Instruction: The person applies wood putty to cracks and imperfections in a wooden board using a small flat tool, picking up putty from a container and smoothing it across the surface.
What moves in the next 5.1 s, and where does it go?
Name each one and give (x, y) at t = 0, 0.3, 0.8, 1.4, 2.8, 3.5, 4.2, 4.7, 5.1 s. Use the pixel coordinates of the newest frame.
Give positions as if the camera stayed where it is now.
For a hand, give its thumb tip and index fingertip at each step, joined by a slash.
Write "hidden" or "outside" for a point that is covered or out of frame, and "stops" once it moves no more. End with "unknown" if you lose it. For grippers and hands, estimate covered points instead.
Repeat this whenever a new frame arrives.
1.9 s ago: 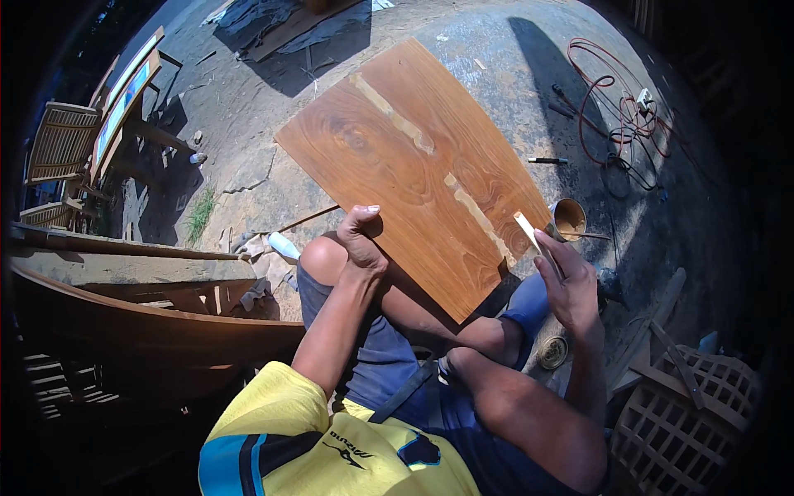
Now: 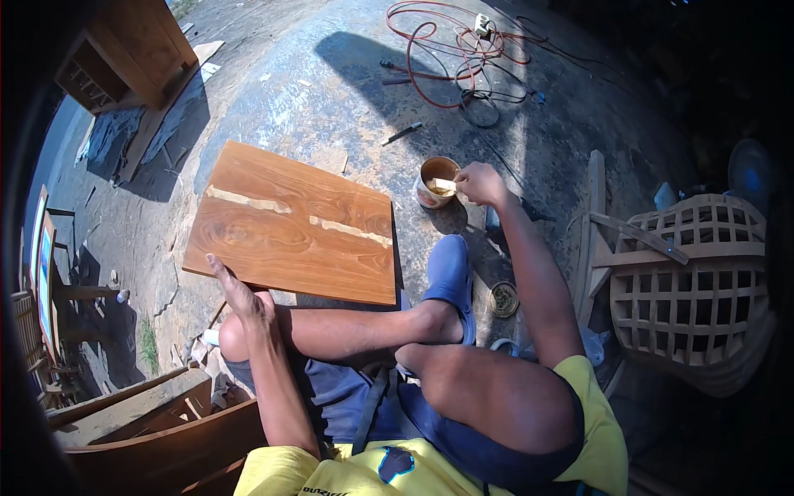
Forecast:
wooden board with long putty streaks: (295, 226) (299, 220) (279, 232) (284, 229) (281, 231) (297, 220) (305, 229) stops
flat wooden putty spatula: (449, 186) (455, 183) (290, 231) (265, 237) (305, 236) (370, 211) (406, 230) (391, 231) (409, 229)
left hand: (208, 257)/(221, 240) (203, 258)/(219, 234) (196, 277)/(219, 241) (198, 274)/(221, 238) (198, 276)/(218, 240) (225, 241)/(234, 228) (221, 253)/(228, 241) (221, 255)/(228, 243) (219, 249)/(227, 239)
right hand: (461, 186)/(459, 185) (469, 184)/(466, 177) (315, 238)/(297, 223) (286, 246)/(274, 232) (330, 238)/(318, 231) (385, 219)/(373, 210) (416, 233)/(408, 227) (402, 237)/(394, 229) (421, 233)/(412, 227)

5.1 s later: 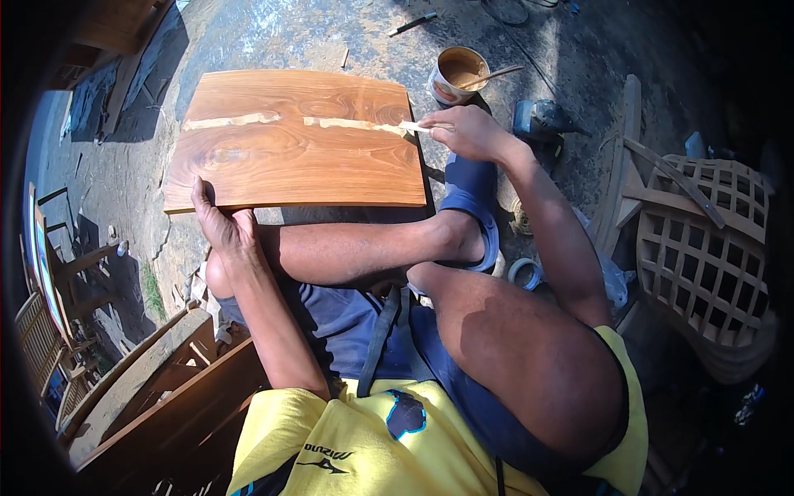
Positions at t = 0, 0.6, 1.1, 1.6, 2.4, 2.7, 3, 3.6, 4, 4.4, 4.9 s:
wooden board with long putty streaks: (298, 136) (298, 141) (291, 141) (203, 132) (131, 284) (143, 292) (152, 298) (181, 291) (210, 350) stops
wooden board with notched corners: hidden hidden hidden hidden (215, 436) (215, 436) (215, 436) (215, 436) (215, 436) (211, 435) (234, 459)
flat wooden putty spatula: (419, 128) (442, 135) (432, 133) (500, 110) (509, 103) (516, 108) (514, 106) (441, 122) (367, 16) (341, 16) outside
left hand: (195, 178)/(205, 164) (197, 181)/(208, 166) (196, 180)/(206, 166) (157, 177)/(169, 153) (126, 319)/(129, 307) (147, 330)/(149, 321) (150, 336)/(154, 333) (195, 279)/(206, 288) (189, 446)/(181, 449) (176, 458)/(167, 468) outside
right hand: (434, 133)/(422, 125) (456, 147)/(448, 136) (446, 136)/(435, 128) (493, 121)/(491, 120) (499, 110)/(498, 118) (505, 119)/(508, 130) (509, 121)/(513, 133) (442, 146)/(444, 146) (389, 49)/(408, 49) (356, 38)/(373, 41) (401, 11)/(414, 20)

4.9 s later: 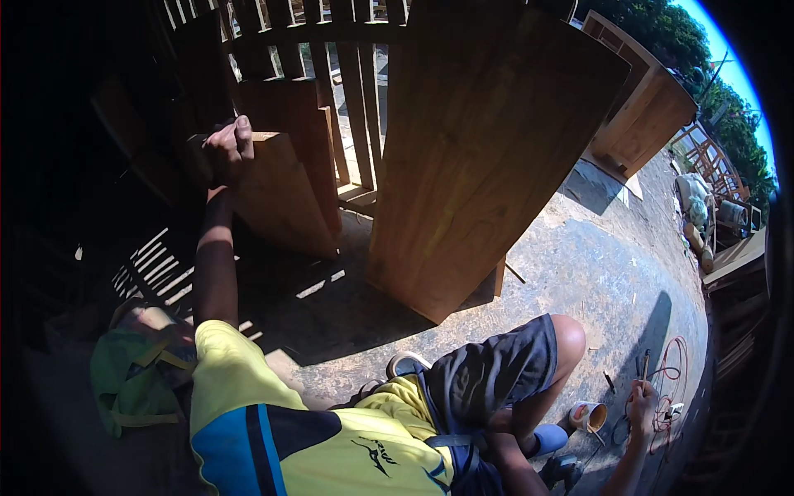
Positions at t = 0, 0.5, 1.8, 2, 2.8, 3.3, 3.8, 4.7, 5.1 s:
wooden board with notched corners: (275, 192) hidden (647, 268) (610, 273) (520, 310) (528, 317) (528, 321) (529, 318) (537, 316)
flat wooden putty spatula: (645, 370) (678, 339) (612, 416) (611, 388) (587, 377) (564, 347) (549, 353) (552, 360) (557, 355)
right hand: (639, 381)/(634, 387) (667, 347)/(665, 350) (644, 408)/(630, 389) (624, 374)/(613, 373) (584, 369)/(574, 375) (561, 367)/(570, 351) (545, 374)/(553, 359) (551, 376)/(553, 365) (558, 372)/(559, 362)

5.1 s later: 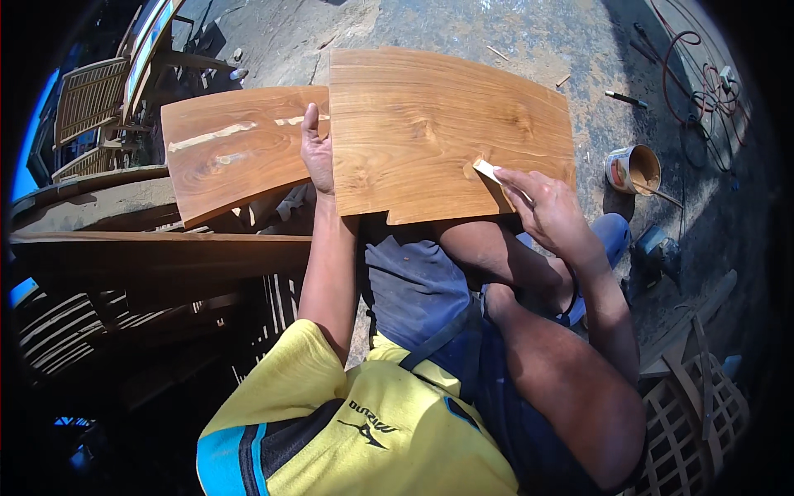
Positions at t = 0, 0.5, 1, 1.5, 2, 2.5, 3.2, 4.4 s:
wooden board with notched corners: (447, 134) (457, 143) hidden hidden hidden hidden hidden (462, 141)
flat wooden putty spatula: (491, 172) (523, 150) (568, 164) (553, 115) (543, 115) (562, 128) (562, 108) (559, 113)
left hand: (310, 111)/(362, 92) (343, 147)/(375, 103) unknown
right hand: (513, 193)/(505, 176) (537, 153)/(516, 138) (577, 165)/(565, 150) (559, 127)/(553, 111) (552, 131)/(549, 117) (569, 129)/(557, 116) (570, 116)/(557, 101) (570, 127)/(566, 113)

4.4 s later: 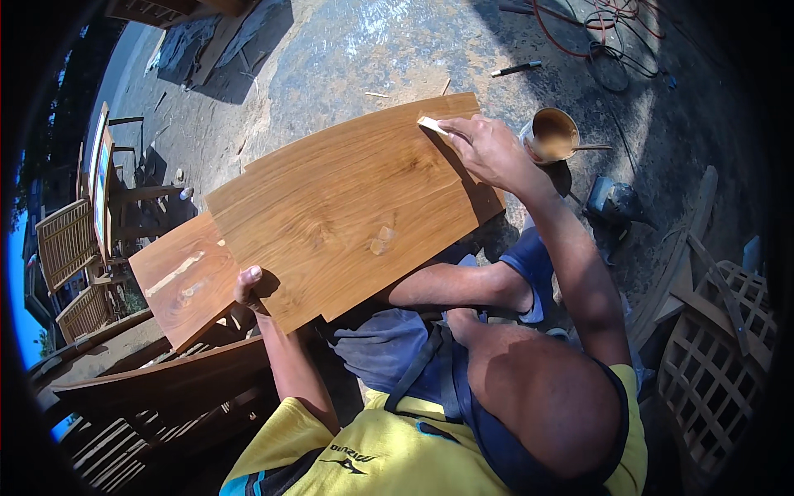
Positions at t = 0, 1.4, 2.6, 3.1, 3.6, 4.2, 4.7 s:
wooden board with notched corners: (354, 205) (356, 203) (374, 175) (370, 209) (376, 214) stops
flat wooden putty spatula: (437, 128) (568, 150) (533, 138) (462, 134) (457, 133) (467, 133) (477, 128)
left hand: (252, 270)/(263, 218) (243, 217)/(270, 188) (267, 164)/(302, 146) (289, 138)/(325, 137) (286, 162)/(318, 162) (279, 171)/(309, 174) (280, 172)/(306, 179)
right hand: (451, 135)/(445, 122) (571, 133)/(572, 132) (544, 148)/(533, 135) (478, 148)/(470, 132) (470, 147)/(464, 131) (478, 150)/(471, 134) (487, 147)/(480, 130)

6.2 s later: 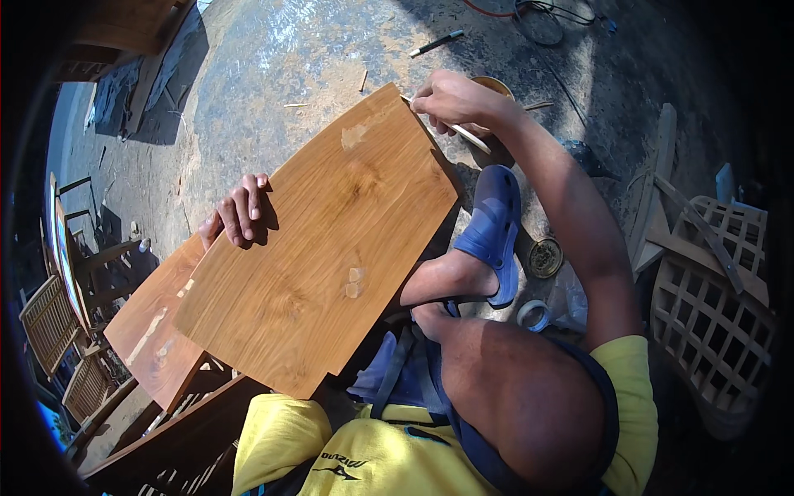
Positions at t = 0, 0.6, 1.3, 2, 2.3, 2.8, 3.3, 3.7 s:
wooden board with notched corners: (320, 242) (318, 245) (321, 239) (319, 247) (315, 250) (308, 257) stops
flat wooden putty spatula: (444, 122) (415, 127) (421, 115) (386, 133) (422, 159) (368, 152) (314, 197) (293, 207)
left hand: (213, 218)/(233, 234) (214, 218)/(233, 239) (212, 202)/(231, 231) (213, 202)/(231, 233) (217, 194)/(232, 221) (221, 195)/(235, 221) (218, 190)/(230, 219) (212, 188)/(223, 201)
right hand: (418, 106)/(419, 111) (396, 130)/(393, 116) (429, 120)/(424, 112) (399, 141)/(390, 130) (437, 169)/(425, 154) (386, 156)/(377, 147) (341, 214)/(324, 191) (323, 228)/(304, 206)

